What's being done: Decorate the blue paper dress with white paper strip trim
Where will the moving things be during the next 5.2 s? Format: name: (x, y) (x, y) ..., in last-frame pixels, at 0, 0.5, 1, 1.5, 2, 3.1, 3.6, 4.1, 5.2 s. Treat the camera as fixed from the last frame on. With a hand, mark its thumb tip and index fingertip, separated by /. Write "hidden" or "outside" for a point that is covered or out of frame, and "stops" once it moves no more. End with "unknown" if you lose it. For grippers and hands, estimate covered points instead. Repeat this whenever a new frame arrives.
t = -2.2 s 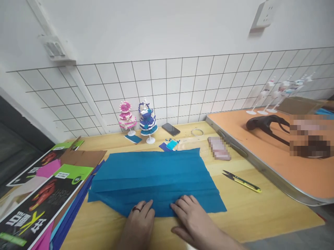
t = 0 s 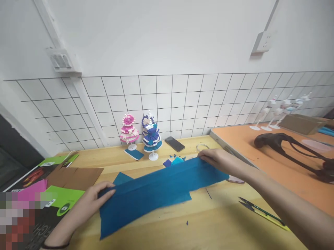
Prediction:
large teal paper sheet: (157, 193) (167, 196) (159, 194) (162, 192) (163, 192) (160, 193) (151, 170) (145, 184) (178, 157)
left hand: (116, 193)/(115, 194) (113, 196)/(114, 191) (128, 183)/(130, 176) (136, 225)/(137, 216) (120, 226)/(119, 220) (121, 196)/(124, 193) (114, 144)/(115, 142) (120, 165)/(122, 158) (128, 215)/(133, 201)
right hand: (204, 158)/(201, 163) (211, 162)/(208, 165) (188, 164)/(185, 164) (179, 201)/(178, 205) (180, 195)/(179, 199) (179, 179)/(175, 181) (183, 131)/(179, 132) (206, 148)/(201, 148) (233, 186)/(225, 185)

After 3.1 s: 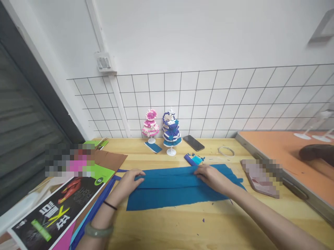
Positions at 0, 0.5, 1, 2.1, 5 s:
large teal paper sheet: (175, 186) (173, 161) (175, 174) (212, 157) (187, 184)
left hand: (144, 178)/(146, 177) (142, 132)/(143, 131) (147, 150)/(149, 146) (153, 192)/(157, 182) unknown
right hand: (198, 175)/(194, 177) (207, 128)/(204, 129) (235, 146)/(228, 146) (265, 191)/(254, 188) (233, 219)/(227, 208)

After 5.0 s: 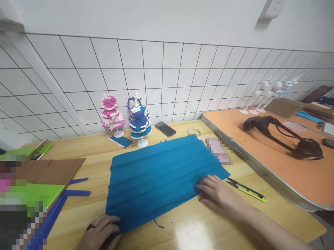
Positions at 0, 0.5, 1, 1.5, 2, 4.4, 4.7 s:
large teal paper sheet: (159, 177) (162, 182) (163, 183) (164, 181) (165, 181) (156, 215) (147, 202)
right hand: (202, 199)/(196, 189) (223, 186)/(216, 183) (227, 194)/(221, 191) (228, 189)/(222, 188) (228, 189)/(222, 188) (207, 210)/(192, 192) unknown

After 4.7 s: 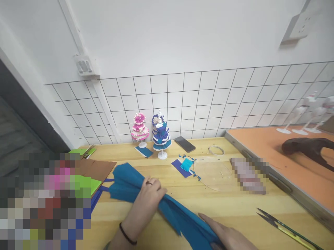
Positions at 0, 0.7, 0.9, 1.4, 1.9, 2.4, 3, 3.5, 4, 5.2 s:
large teal paper sheet: (166, 205) (131, 193) stops
yellow and black thread snips: (287, 231) (287, 231) (287, 231) (287, 231) (287, 231) (287, 231) (287, 231) (283, 220) (194, 191) (185, 189)
purple paper with white trim: (181, 168) (181, 168) (179, 167) (184, 169) (183, 169) (180, 173) (188, 204) (185, 194) (177, 192) (180, 197)
left hand: (160, 193)/(167, 195) (163, 170)/(166, 169) (175, 162)/(175, 161) (179, 161)/(183, 161) (184, 162)/(183, 160) (175, 170)/(177, 169) (191, 199)/(186, 207) (186, 191)/(185, 193) (177, 188)/(178, 191) (181, 193)/(180, 195)

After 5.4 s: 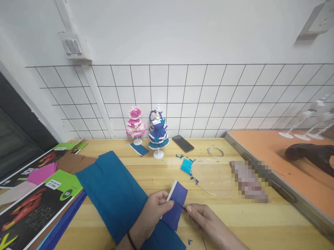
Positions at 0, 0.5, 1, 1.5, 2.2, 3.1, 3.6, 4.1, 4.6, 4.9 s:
purple paper with white trim: (175, 205) (175, 205) (174, 204) (174, 203) (173, 205) (174, 209) (175, 210) (176, 212) (176, 214) (176, 215)
left hand: (177, 201)/(176, 202) (177, 204)/(176, 201) (177, 202)/(175, 197) (178, 204)/(174, 196) (175, 199)/(174, 201) (178, 204)/(174, 206) (178, 203)/(174, 207) (180, 205)/(176, 209) (181, 206)/(175, 211) (181, 208)/(175, 211)
right hand: (186, 204)/(197, 221) (186, 204)/(197, 222) (185, 204)/(196, 222) (183, 204)/(193, 221) (184, 204)/(194, 221) (183, 205)/(193, 223) (184, 206)/(192, 223) (183, 205)/(187, 223) stops

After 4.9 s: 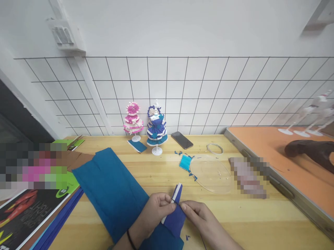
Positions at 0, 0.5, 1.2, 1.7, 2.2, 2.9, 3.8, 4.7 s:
yellow and black thread snips: (180, 204) (185, 200) (183, 222) (191, 213) (205, 193) stops
purple paper with white trim: (174, 212) (173, 218) (169, 210) (162, 199) (174, 208) (172, 204) (169, 200) (172, 215)
small purple paper piece with white trim: hidden (178, 196) (179, 207) (171, 194) (184, 216) (182, 221) (184, 204) (179, 205)
left hand: (180, 205)/(174, 208) (177, 203)/(173, 206) (177, 203)/(173, 192) (169, 192)/(164, 183) (181, 212)/(179, 197) (176, 197)/(172, 198) (175, 196)/(171, 197) (180, 207)/(177, 209)
right hand: (181, 203)/(186, 222) (186, 199)/(183, 210) (183, 227)/(175, 226) (192, 216)/(185, 215) (187, 204)/(184, 203) (189, 210)/(188, 218) (191, 205)/(185, 190) (185, 206)/(180, 198)

